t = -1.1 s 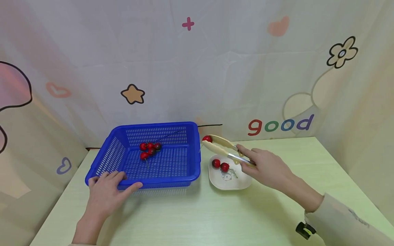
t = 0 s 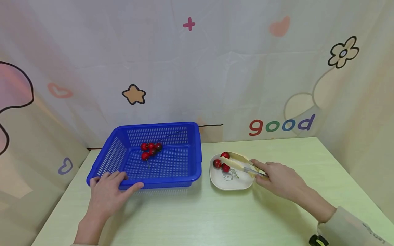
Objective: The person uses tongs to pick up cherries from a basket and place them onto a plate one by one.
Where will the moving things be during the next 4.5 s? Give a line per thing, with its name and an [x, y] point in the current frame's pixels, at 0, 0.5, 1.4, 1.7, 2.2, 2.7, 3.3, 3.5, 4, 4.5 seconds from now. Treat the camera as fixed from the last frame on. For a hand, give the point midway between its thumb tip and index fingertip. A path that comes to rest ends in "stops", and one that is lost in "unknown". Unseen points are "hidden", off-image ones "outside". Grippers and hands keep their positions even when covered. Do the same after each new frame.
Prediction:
cream and metal tongs: [244, 164] [245, 165] [240, 158] [235, 155] [224, 150] [209, 148] [196, 146] [190, 146] [176, 146] [168, 147]
right hand: [252, 165] [252, 166] [249, 159] [244, 157] [234, 152] [221, 149] [208, 147] [202, 146] [188, 145] [180, 147]

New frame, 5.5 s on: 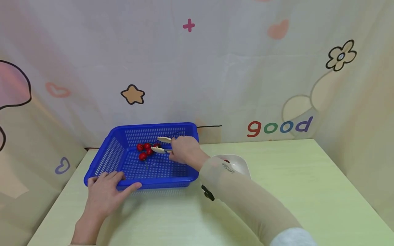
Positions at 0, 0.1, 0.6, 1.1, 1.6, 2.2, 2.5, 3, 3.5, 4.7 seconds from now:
cream and metal tongs: [167, 146] [169, 147] [166, 149] [165, 148] [164, 146] [170, 146] [176, 146] [191, 147] [206, 148] [238, 169]
dark red cherry: [156, 146] [156, 146] [155, 147] [152, 145] [148, 142] [150, 142] [156, 142] [168, 141] [182, 139] [216, 157]
red cherry with dark patch: [149, 152] [149, 152] [149, 152] [149, 152] [152, 152] [162, 145] stops
right hand: [177, 147] [178, 150] [177, 152] [175, 150] [174, 146] [181, 147] [189, 148] [203, 149] [218, 150] [248, 172]

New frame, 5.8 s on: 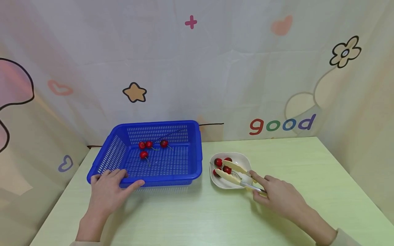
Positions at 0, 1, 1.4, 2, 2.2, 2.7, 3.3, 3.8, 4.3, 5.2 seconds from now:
cream and metal tongs: [242, 178] [234, 160] [217, 149] [193, 142] [189, 141] [182, 138] [176, 142] [174, 144] stops
right hand: [251, 178] [242, 161] [228, 152] [203, 144] [198, 142] [191, 138] [184, 141] [182, 144] stops

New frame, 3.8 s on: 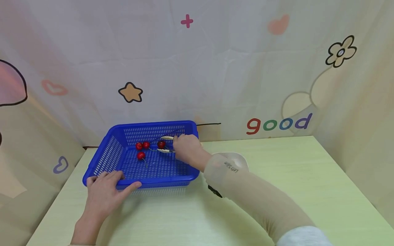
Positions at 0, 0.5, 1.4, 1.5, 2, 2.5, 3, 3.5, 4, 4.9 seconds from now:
cream and metal tongs: [171, 145] [170, 147] [172, 145] [172, 145] [178, 144] [186, 145] [197, 145] [213, 150] [230, 160] [235, 173]
red cherry with dark patch: [161, 144] [161, 145] [159, 143] [159, 142] [162, 141] [166, 140] [176, 138] [191, 142] [206, 149] [214, 163]
right hand: [179, 144] [179, 146] [181, 145] [181, 145] [187, 145] [197, 147] [209, 148] [225, 154] [239, 162] [244, 173]

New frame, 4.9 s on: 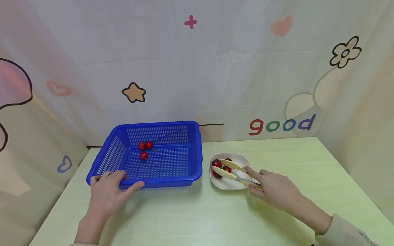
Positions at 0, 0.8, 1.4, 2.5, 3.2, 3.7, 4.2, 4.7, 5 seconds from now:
cream and metal tongs: [238, 174] [237, 170] [236, 158] [201, 139] [182, 139] [172, 140] [163, 142] [156, 143] [154, 144]
right hand: [246, 174] [246, 169] [244, 160] [212, 142] [192, 140] [182, 140] [173, 142] [166, 143] [165, 145]

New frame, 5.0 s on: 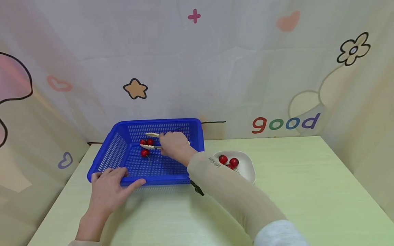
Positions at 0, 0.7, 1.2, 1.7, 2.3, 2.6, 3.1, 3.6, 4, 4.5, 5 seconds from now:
cream and metal tongs: [156, 141] [157, 144] [157, 144] [163, 146] [167, 149] [173, 149] [182, 149] [198, 148] [215, 148] [231, 152] [243, 158]
small bright red cherry: [150, 142] [148, 142] [147, 144] [154, 145] [154, 147] [159, 148] [163, 145] [177, 143] [194, 141] [210, 142] [224, 148]
right hand: [166, 143] [166, 145] [167, 146] [173, 146] [178, 149] [184, 150] [194, 150] [210, 150] [227, 152] [242, 155] [252, 160]

